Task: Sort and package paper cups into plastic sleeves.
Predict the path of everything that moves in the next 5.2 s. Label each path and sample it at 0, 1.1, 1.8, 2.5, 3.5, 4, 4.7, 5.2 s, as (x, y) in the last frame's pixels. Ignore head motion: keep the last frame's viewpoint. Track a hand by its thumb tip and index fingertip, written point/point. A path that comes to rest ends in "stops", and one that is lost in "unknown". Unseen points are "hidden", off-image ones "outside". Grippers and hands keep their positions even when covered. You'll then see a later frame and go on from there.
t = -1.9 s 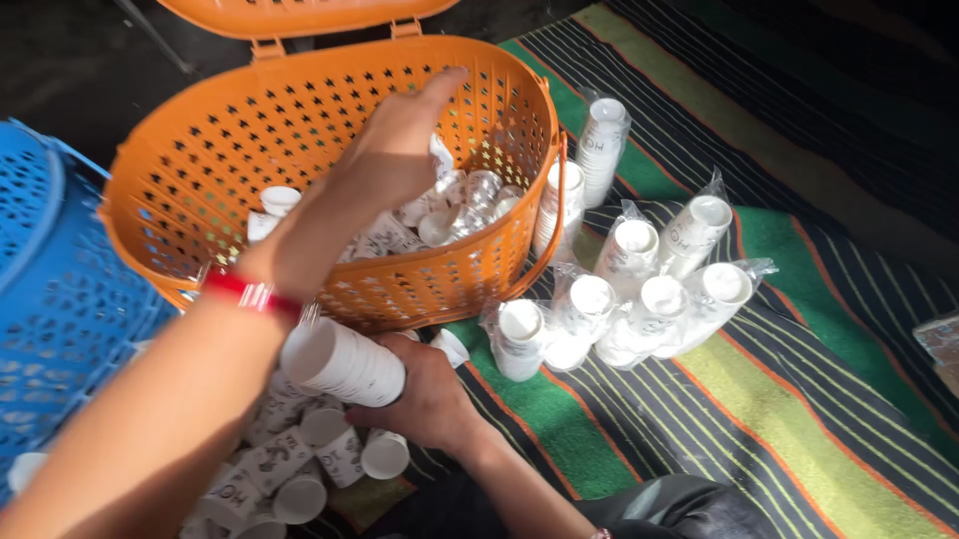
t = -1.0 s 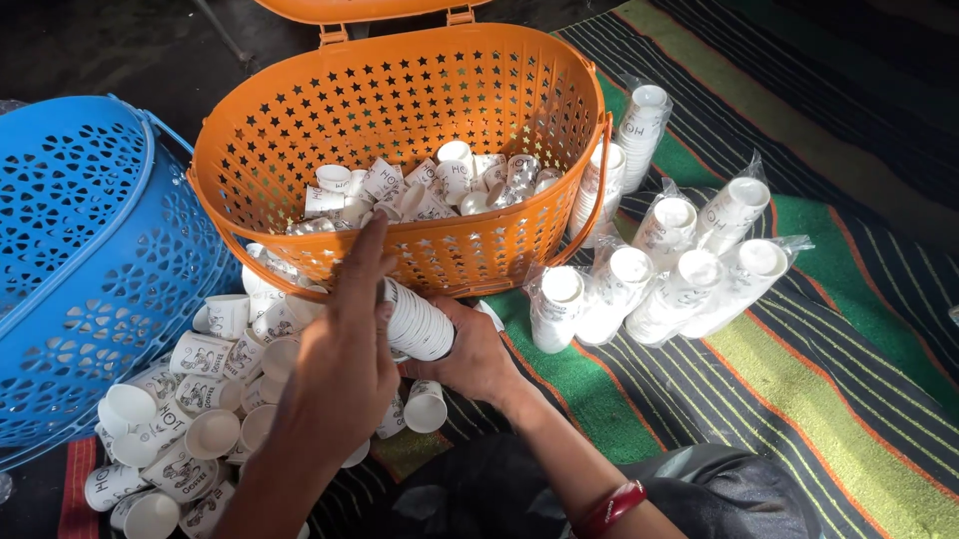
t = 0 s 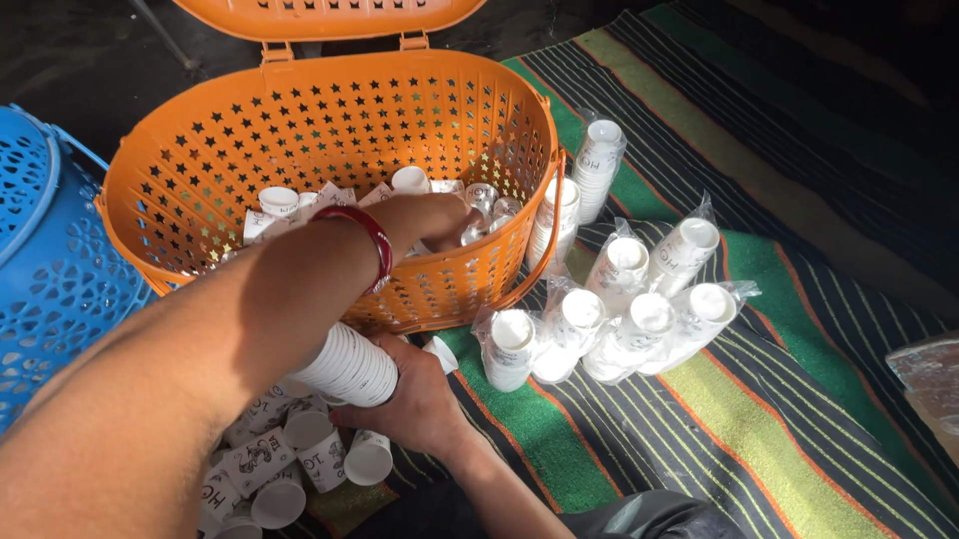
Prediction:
white printed paper cup: hidden (302, 222) (270, 305) hidden hidden hidden hidden hidden
white printed paper cup: hidden hidden hidden hidden hidden (356, 190) (267, 317) (302, 325)
left hand: (460, 266)/(479, 224) (347, 223)/(287, 189) (301, 321)/(280, 301) (446, 208)/(419, 196) (440, 227)/(436, 229) (341, 204)/(320, 136) (256, 343)/(233, 271) (295, 367)/(286, 298)

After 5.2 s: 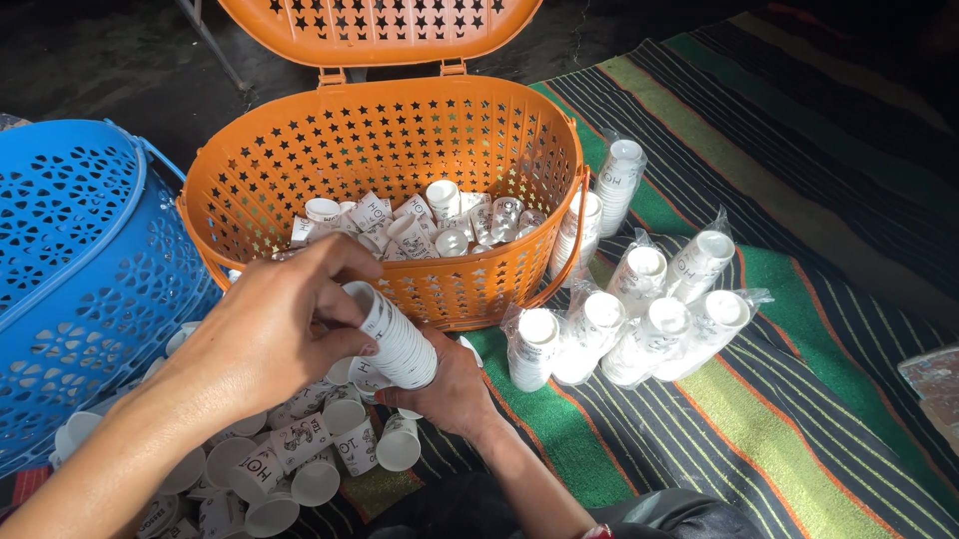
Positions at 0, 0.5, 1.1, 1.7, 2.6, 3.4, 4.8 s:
white printed paper cup: hidden hidden hidden (462, 204) (330, 260) hidden hidden
left hand: (360, 348)/(354, 285) (511, 221)/(510, 196) (481, 269)/(500, 248) (453, 226)/(471, 192) (349, 284)/(332, 222) (406, 238)/(386, 209) (474, 268)/(461, 264)

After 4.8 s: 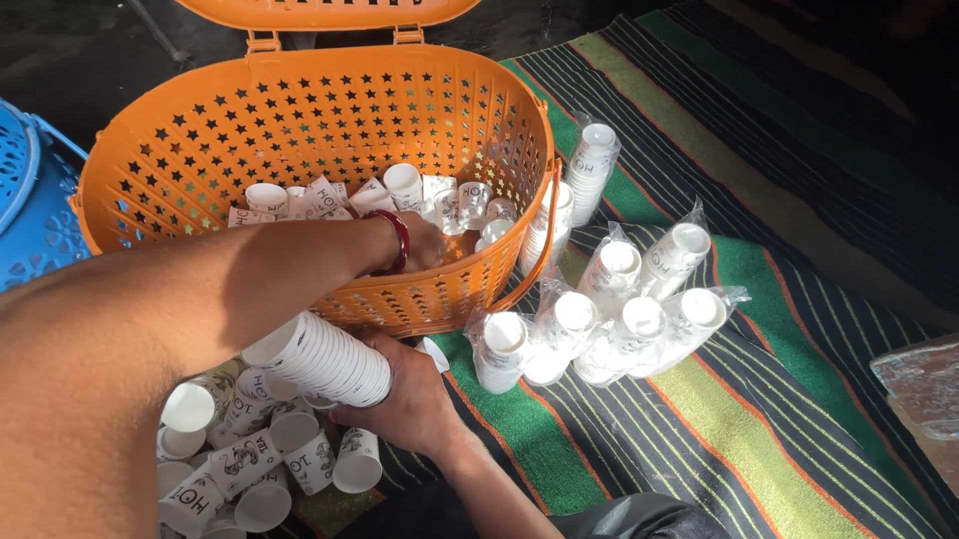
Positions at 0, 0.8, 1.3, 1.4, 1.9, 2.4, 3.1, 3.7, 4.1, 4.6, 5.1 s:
tall stack of nested white paper cups: (322, 358) (325, 345) (332, 337) (338, 338) (344, 400) (370, 382) (382, 354) (359, 356) (348, 353) (366, 330) (362, 346)
white printed paper cup: hidden hidden (340, 145) (267, 180) (237, 409) hidden hidden hidden hidden hidden hidden
clear plastic sleeve: hidden hidden hidden hidden hidden hidden hidden hidden outside (305, 420) (302, 452)
left hand: (436, 268)/(423, 263) (418, 225)/(430, 214) (333, 139)/(319, 109) (249, 182)/(221, 143) (249, 442)/(247, 390) (71, 456)/outside (55, 287)/(64, 258) (35, 274)/(41, 254) outside (251, 512)/(253, 514) (251, 506)/(263, 450)
right hand: (334, 420)/(352, 356) (330, 420)/(355, 345) (327, 414)/(354, 352) (328, 413)/(351, 353) (327, 483)/(346, 415) (333, 470)/(355, 404) (332, 425)/(371, 365) (321, 434)/(347, 393) (310, 436)/(332, 392) (342, 406)/(344, 364) (319, 417)/(340, 376)

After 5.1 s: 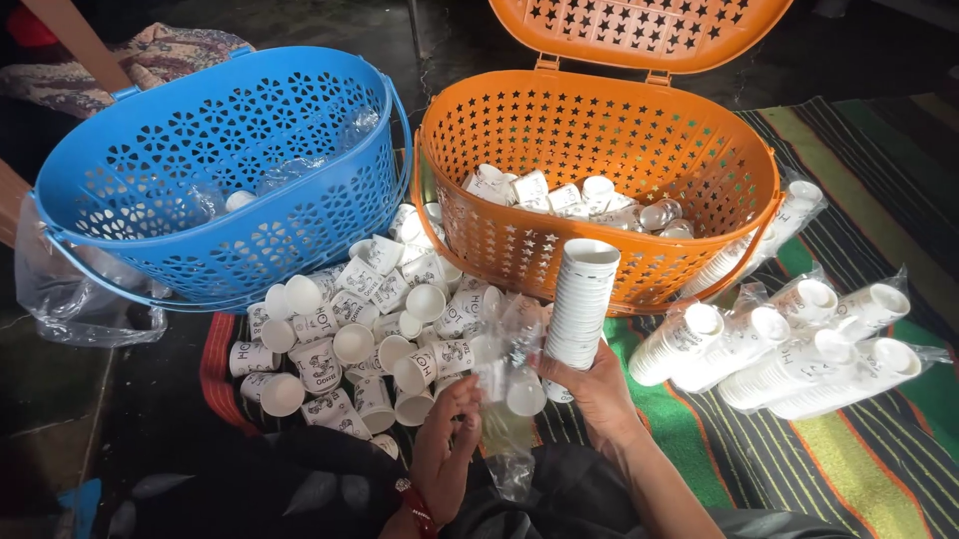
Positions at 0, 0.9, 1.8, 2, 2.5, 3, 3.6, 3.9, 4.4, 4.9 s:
tall stack of nested white paper cups: (578, 317) (735, 290) (618, 323) (635, 314) (612, 318) (592, 317) (597, 355) (574, 358) (556, 327) (548, 327)
clear plastic sleeve: (509, 386) (531, 414) (543, 431) (537, 428) (541, 432) (543, 435) (545, 408) (551, 375) (507, 308) (518, 308)
left hand: (473, 411)/(472, 376) (493, 411)/(505, 356) (564, 404)/(538, 366) (551, 401)/(527, 364) (556, 405)/(532, 365) (567, 413)/(540, 366) (568, 415)/(540, 362) (553, 396)/(534, 337) (598, 363)/(609, 319) (563, 403)/(506, 362)
right hand: (533, 362)/(547, 337) (649, 317)/(657, 298) (545, 363)/(561, 331) (560, 351)/(577, 329) (545, 356)/(560, 332) (531, 370)/(556, 335) (726, 333)/(726, 276) (655, 321)/(639, 287) (633, 319)/(590, 319) (617, 326)/(587, 329)

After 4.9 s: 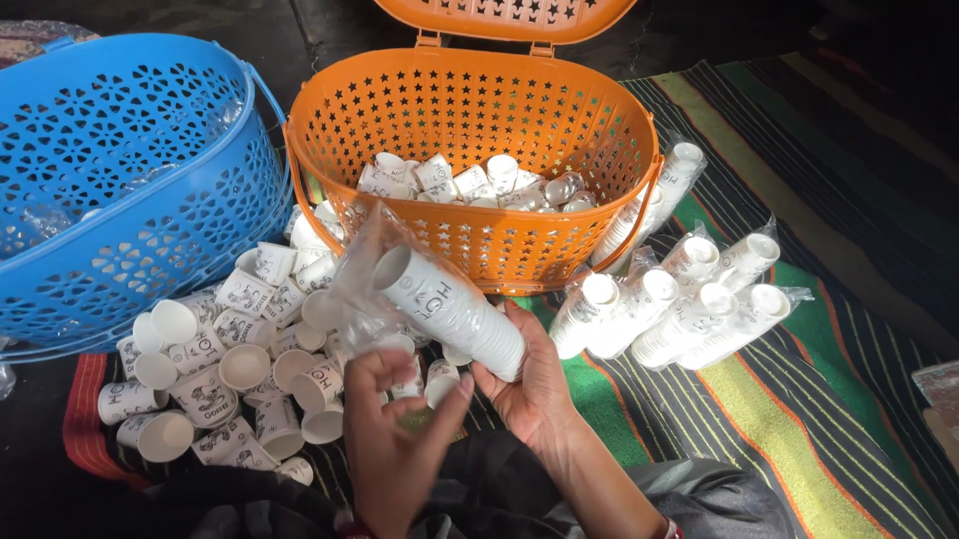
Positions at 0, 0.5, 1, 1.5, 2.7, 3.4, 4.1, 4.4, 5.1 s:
tall stack of nested white paper cups: (450, 311) (412, 336) (410, 340) (401, 342) (361, 314) (467, 340) (453, 345) stops
clear plastic sleeve: (417, 296) (378, 321) (350, 304) (336, 309) (356, 309) (467, 340) (453, 345) stops
left hand: (463, 389)/(404, 355) (408, 288)/(385, 275) (448, 322)/(417, 308) (407, 306)/(340, 268) (433, 335)/(421, 320) (493, 387)/(460, 291) (482, 361)/(447, 301) (472, 357)/(445, 304) (463, 362)/(469, 349)
right hand: (517, 302)/(490, 308) (483, 321)/(461, 330) (481, 335)/(449, 338) (476, 327)/(451, 334) (441, 370)/(436, 317) (520, 333)/(516, 310) (513, 321)/(503, 306) (511, 328)/(501, 308) (507, 341)/(508, 305)

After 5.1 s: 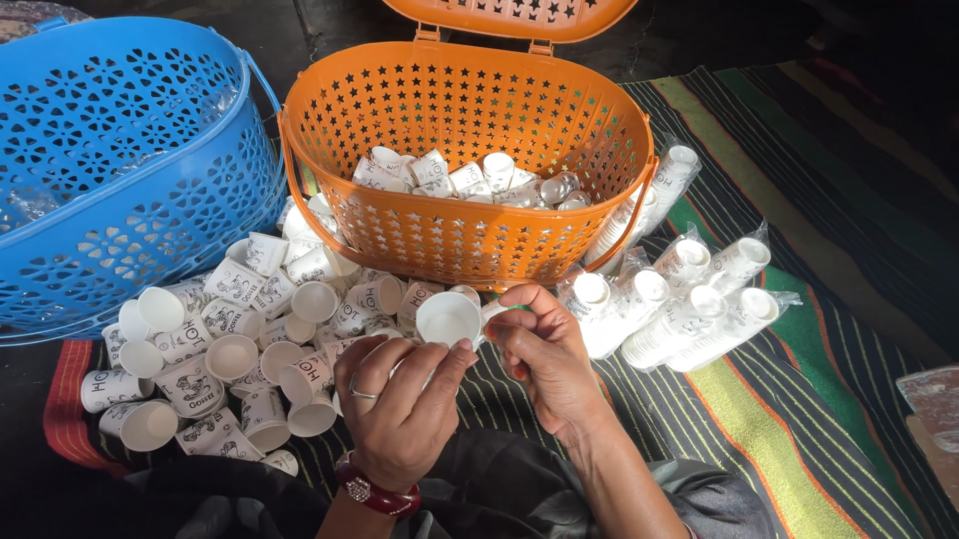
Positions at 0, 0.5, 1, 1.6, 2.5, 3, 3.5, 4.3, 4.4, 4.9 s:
tall stack of nested white paper cups: (447, 337) (445, 349) (449, 360) (508, 399) (466, 453) (458, 410) (493, 369) (466, 376) (461, 365) (467, 344)
clear plastic sleeve: (447, 337) (445, 349) (449, 360) (508, 399) (466, 441) (461, 398) (499, 354) (469, 361) (470, 352) (477, 338)
left hand: (457, 360)/(464, 347) (438, 346)/(439, 332) (476, 355)/(425, 297) (478, 381)/(479, 350) (433, 349)/(434, 343) (456, 353)/(447, 349) (501, 418)/(484, 340) (490, 398)/(470, 334) (483, 397)/(461, 330) (473, 386)/(442, 333)
right hand: (501, 340)/(503, 304) (470, 335)/(463, 308) (481, 342)/(476, 335) (521, 308)/(510, 318) (483, 344)/(482, 333) (469, 373)/(446, 359) (541, 287)/(529, 283) (495, 313)/(495, 302) (476, 360)/(477, 292) (514, 313)/(509, 293)

